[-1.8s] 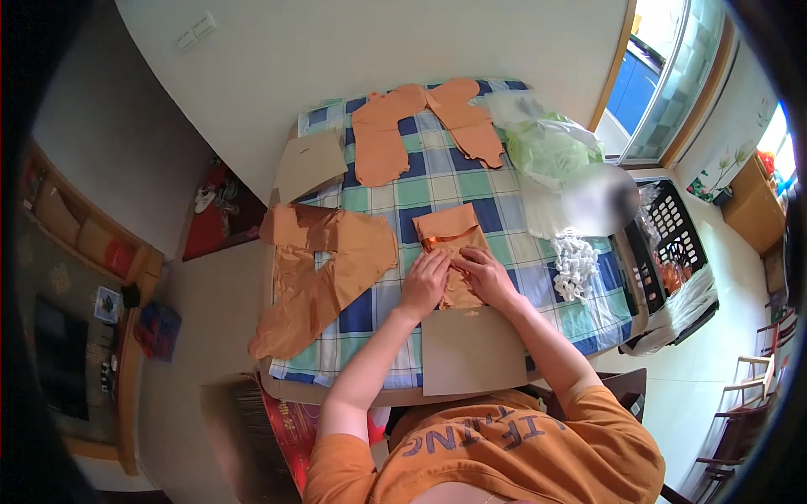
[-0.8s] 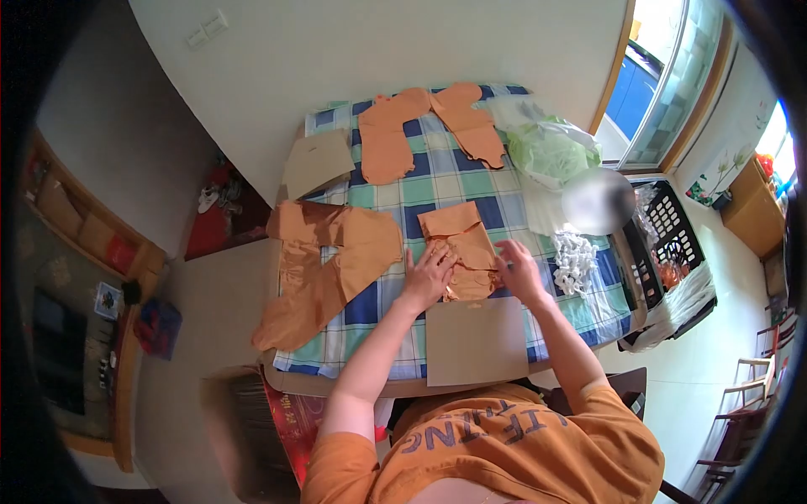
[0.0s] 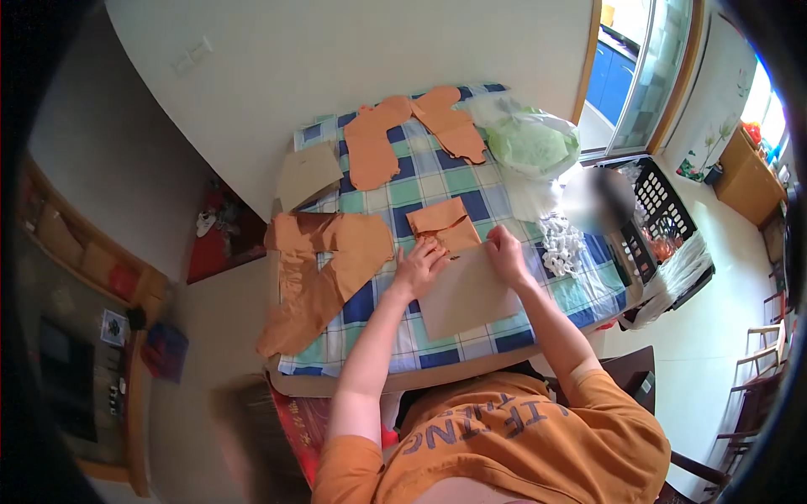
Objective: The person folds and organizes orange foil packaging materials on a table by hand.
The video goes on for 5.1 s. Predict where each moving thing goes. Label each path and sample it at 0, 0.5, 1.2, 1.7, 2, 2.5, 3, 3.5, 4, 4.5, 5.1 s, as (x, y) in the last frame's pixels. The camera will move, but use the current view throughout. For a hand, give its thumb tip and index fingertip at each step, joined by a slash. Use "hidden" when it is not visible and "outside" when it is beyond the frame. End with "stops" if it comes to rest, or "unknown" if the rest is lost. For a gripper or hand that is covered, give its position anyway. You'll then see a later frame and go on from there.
folded orange foil sheet: (445, 227) (444, 227) (444, 227) (442, 226) (441, 227) (443, 224) (461, 273) (444, 226) (444, 222) (467, 274) (469, 280)
grey-brown cardboard sheet: (468, 291) (462, 287) (486, 283) stops
left hand: (446, 263)/(441, 251) (429, 248)/(429, 237) (438, 241)/(432, 243) (435, 242)/(431, 240) (434, 243)/(432, 239) (435, 243)/(432, 238) (438, 280)/(442, 274) (434, 239)/(429, 240) (435, 238)/(431, 236) (445, 279)/(444, 274) (443, 287)/(447, 275)
right hand: (489, 244)/(490, 235) (453, 284)/(449, 267) (455, 284)/(450, 267) (463, 285)/(462, 262) (467, 286)/(464, 263) (472, 284)/(471, 263) (469, 287)/(468, 266) (472, 285)/(469, 264) (470, 287)/(467, 263) (475, 291)/(474, 263) (499, 247)/(491, 235)

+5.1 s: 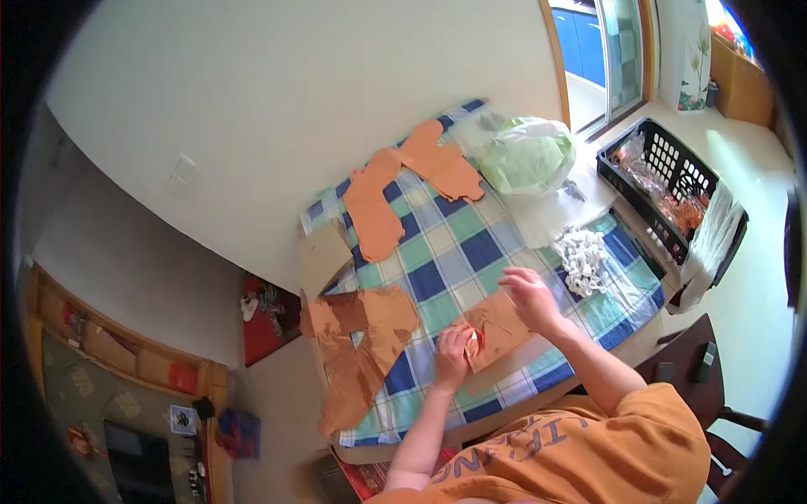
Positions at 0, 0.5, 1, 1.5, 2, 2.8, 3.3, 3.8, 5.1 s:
left hand: (471, 342)/(472, 330) (450, 343)/(443, 324) (451, 342)/(446, 327) (461, 318)/(452, 305) (491, 333)/(469, 315) (433, 318)/(428, 321) (466, 346)/(461, 346) (467, 339)/(465, 342) (468, 341)/(470, 347)
right hand: (514, 291)/(503, 282) (494, 324)/(483, 303) (498, 325)/(485, 306) (499, 327)/(485, 310) (497, 322)/(485, 302) (485, 325)/(475, 305) stops

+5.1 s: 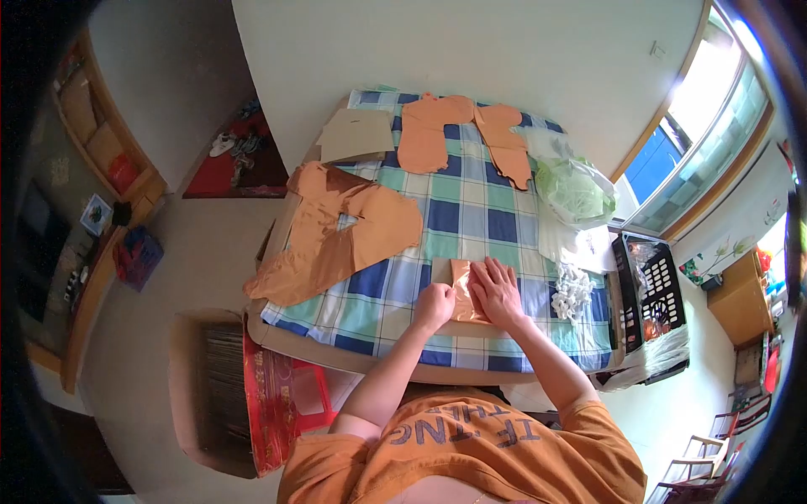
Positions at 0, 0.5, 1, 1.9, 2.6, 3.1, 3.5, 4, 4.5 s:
left hand: (454, 289)/(449, 296) (452, 298)/(447, 304) (479, 284)/(476, 261) (456, 321)/(442, 291) (447, 293)/(446, 294) (453, 293)/(447, 302) (449, 303)/(446, 302) (471, 298)/(461, 266) (454, 317)/(447, 292)
right hand: (476, 287)/(476, 263) (476, 286)/(478, 264) (479, 287)/(479, 265) (479, 285)/(479, 266) (479, 284)/(478, 265) (473, 294)/(458, 271) (471, 296)/(456, 273) (476, 293)/(469, 269) (479, 287)/(479, 264)

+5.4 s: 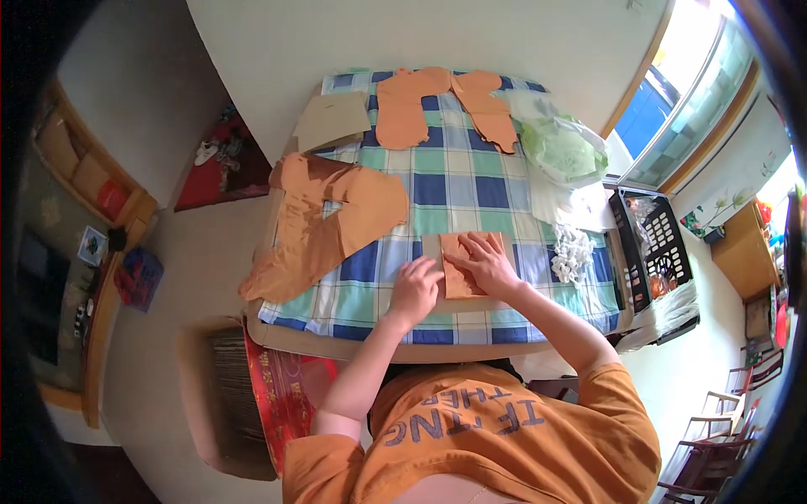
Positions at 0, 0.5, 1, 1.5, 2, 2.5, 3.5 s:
grey-brown cardboard sheet: (465, 305) (465, 305) (465, 305) (465, 305) (475, 303) (492, 297) (472, 194)
left hand: (438, 282)/(441, 271) (454, 312)/(451, 292) (466, 260)/(456, 234) (470, 268)/(449, 235) unknown
right hand: (464, 272)/(446, 255) (470, 271)/(448, 253) (473, 266)/(464, 240) (496, 249)/(502, 227) (510, 245)/(516, 242) (514, 256)/(519, 258) (518, 192)/(522, 189)

